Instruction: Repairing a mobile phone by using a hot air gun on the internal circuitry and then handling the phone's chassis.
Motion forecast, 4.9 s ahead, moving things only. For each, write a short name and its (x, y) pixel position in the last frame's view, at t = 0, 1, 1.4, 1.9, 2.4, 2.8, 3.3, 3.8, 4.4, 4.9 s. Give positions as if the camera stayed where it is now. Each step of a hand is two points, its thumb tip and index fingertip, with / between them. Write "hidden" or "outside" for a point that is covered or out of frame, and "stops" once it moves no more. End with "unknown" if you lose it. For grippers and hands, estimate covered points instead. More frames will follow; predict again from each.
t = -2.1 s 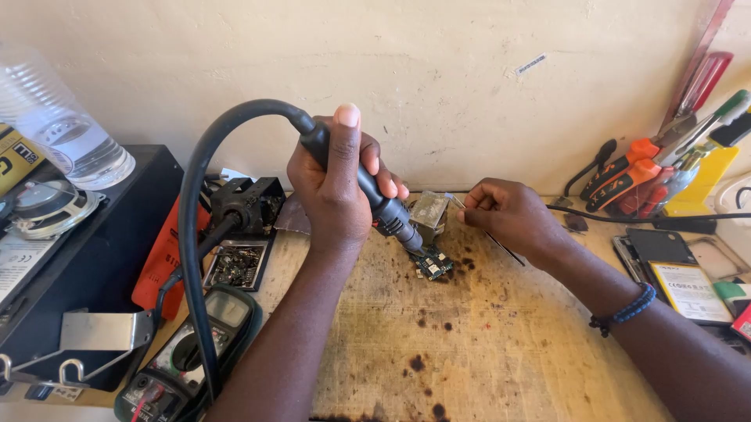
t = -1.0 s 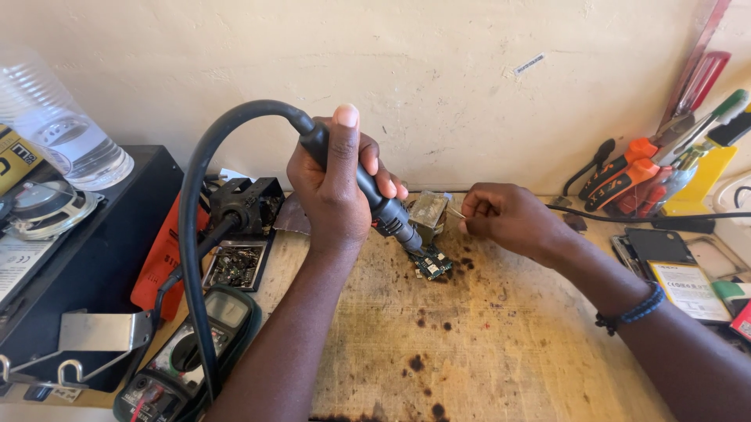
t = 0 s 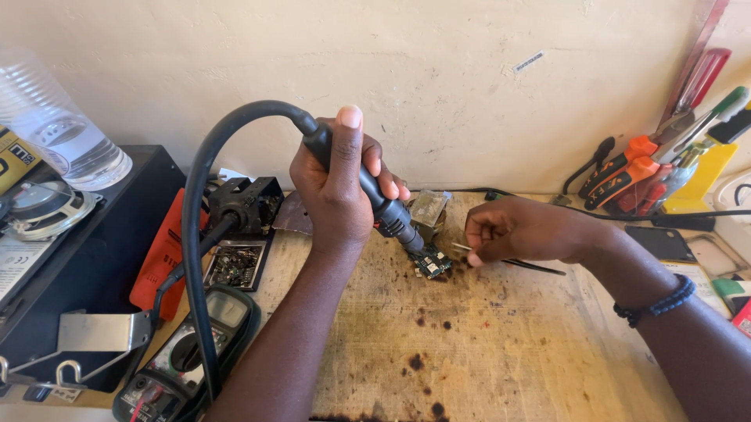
black hot air gun: (365, 183) (362, 182) (361, 183) (362, 183) (362, 183) (362, 183) (363, 183) (375, 189) (387, 195) (389, 196)
metal tweezers: (507, 259) (503, 250) (507, 270) (500, 280) (497, 280) (496, 280) (495, 278) (494, 249) (501, 259) (500, 259)
left hand: (343, 112)/(371, 158) (341, 110)/(370, 162) (342, 110)/(370, 159) (342, 112)/(370, 161) (341, 112)/(370, 160) (341, 112)/(370, 160) (341, 112)/(369, 160) (361, 120)/(383, 166) (378, 128)/(395, 172) (382, 129)/(398, 176)
right hand: (472, 259)/(478, 256) (479, 245)/(479, 240) (483, 276)/(483, 264) (471, 284)/(477, 277) (469, 283)/(474, 274) (466, 281)/(471, 275) (465, 278)/(469, 273) (471, 251)/(475, 243) (475, 260)/(478, 253) (477, 260)/(479, 253)

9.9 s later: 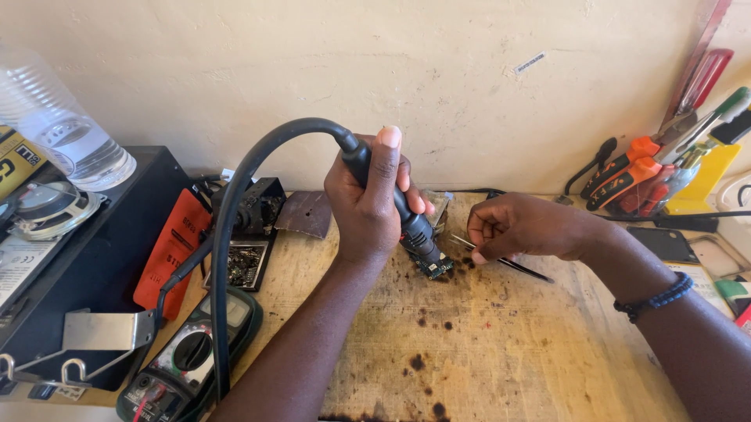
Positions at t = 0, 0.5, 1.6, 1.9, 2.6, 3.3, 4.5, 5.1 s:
black hot air gun: (394, 199) (391, 199) (383, 194) (384, 195) (383, 195) (389, 198) (379, 192) (385, 197)
metal tweezers: (500, 259) (500, 260) (499, 281) (497, 281) (495, 279) (495, 278) (498, 266) (489, 265)
left hand: (384, 135)/(401, 169) (384, 134)/(401, 169) (377, 126)/(394, 171) (378, 125)/(393, 172) (377, 125)/(394, 173) (384, 128)/(401, 176) (368, 124)/(388, 169) (377, 127)/(396, 178)
right hand: (475, 261)/(478, 253) (475, 261)/(478, 252) (469, 283)/(473, 277) (467, 283)/(471, 276) (467, 281)/(470, 275) (467, 281)/(469, 274) (470, 269)/(470, 262) (473, 276)/(471, 268)

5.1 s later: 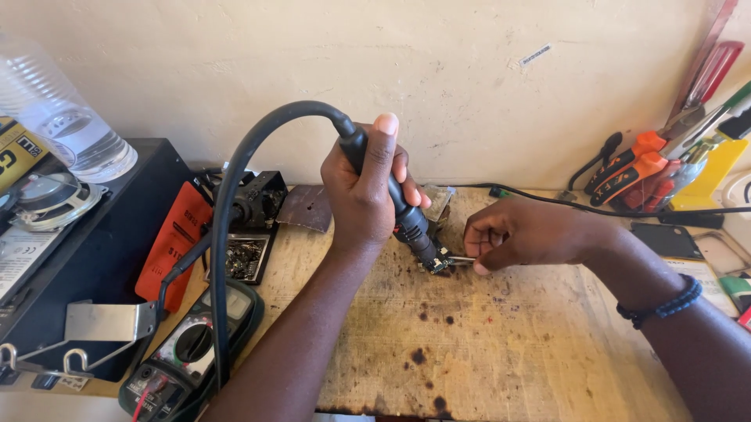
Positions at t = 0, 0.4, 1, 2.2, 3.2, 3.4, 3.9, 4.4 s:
black hot air gun: (390, 190) (380, 184) (376, 181) (385, 187) (366, 176) (354, 171) (301, 159) (296, 153)
metal tweezers: (493, 260) (501, 272) (497, 272) (488, 266) (506, 178) (476, 187) (464, 200) (465, 199)
small metal transformer block: (438, 207) (438, 207) (438, 207) (438, 207) (438, 207) (438, 207) (435, 219) (427, 224)
left hand: (381, 118)/(401, 170) (369, 113)/(392, 165) (364, 112)/(387, 161) (378, 115)/(395, 164) (346, 102)/(376, 156) (325, 96)/(361, 151) (246, 86)/(280, 122) (234, 83)/(273, 116)
right hand: (477, 271)/(475, 263) (467, 278)/(468, 272) (464, 276)/(467, 271) (462, 268)/(463, 268) (478, 199)/(475, 175) (434, 212)/(438, 168) (432, 232)/(428, 195) (424, 240)/(435, 186)

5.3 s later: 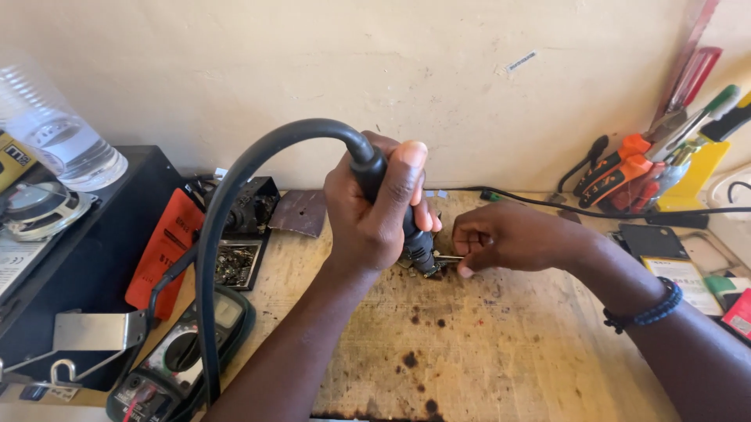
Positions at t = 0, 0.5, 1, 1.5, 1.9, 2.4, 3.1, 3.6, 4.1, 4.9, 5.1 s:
black hot air gun: (395, 205) (419, 221) (415, 223) stops
metal tweezers: (481, 260) (489, 263) (495, 268) (498, 276) (497, 277) (496, 279) (495, 280) stops
left hand: (414, 150)/(417, 183) (461, 181)/(444, 210) (460, 184)/(443, 209) (452, 180)/(437, 206) (456, 185)/(441, 211) (453, 185)/(438, 207) stops
right hand: (463, 268)/(462, 258) (468, 276)/(471, 265) (466, 278)/(473, 267) (463, 278)/(473, 272) (460, 280)/(475, 272) (459, 282)/(473, 274) (461, 278)/(469, 270) (459, 279)/(469, 269) (462, 277)/(467, 268) (455, 283)/(464, 274) (454, 279)/(462, 271)

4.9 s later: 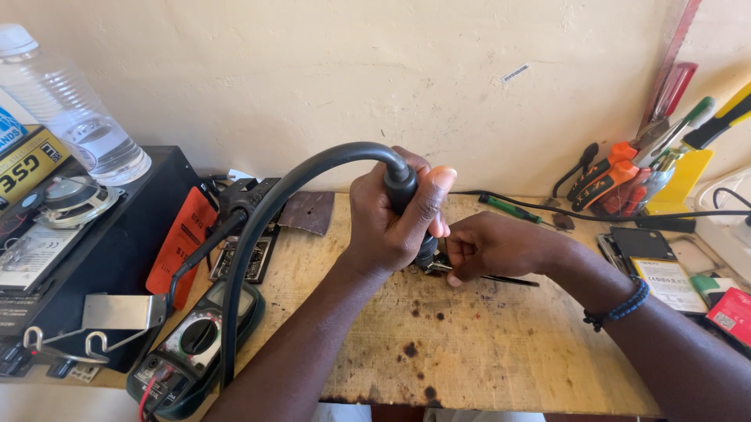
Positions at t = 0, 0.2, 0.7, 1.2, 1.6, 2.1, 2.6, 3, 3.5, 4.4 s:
black hot air gun: (413, 216) (412, 215) (408, 212) (376, 195) (354, 180) (329, 166) (295, 161) (324, 152) (305, 100) (13, 345)
metal tweezers: (485, 275) (484, 274) (484, 274) (482, 273) (483, 273) (487, 211) (481, 209) hidden hidden hidden
left hand: (448, 176)/(435, 198) (447, 174)/(434, 198) (443, 174)/(430, 198) (381, 139)/(393, 162) (346, 120)/(366, 147) (308, 107)/(334, 139) (235, 104)/(276, 135) (281, 118)/(300, 99) (239, 176)/(250, 129) (354, 175)/(362, 173)
right hand: (451, 278)/(460, 269) (451, 274)/(458, 267) (451, 275)/(461, 268) (451, 276)/(460, 267) (451, 276)/(460, 267) (473, 205)/(469, 201) (466, 208)/(459, 200) (366, 194)/(356, 138) (296, 109)/(266, 123) (2, 386)/outside

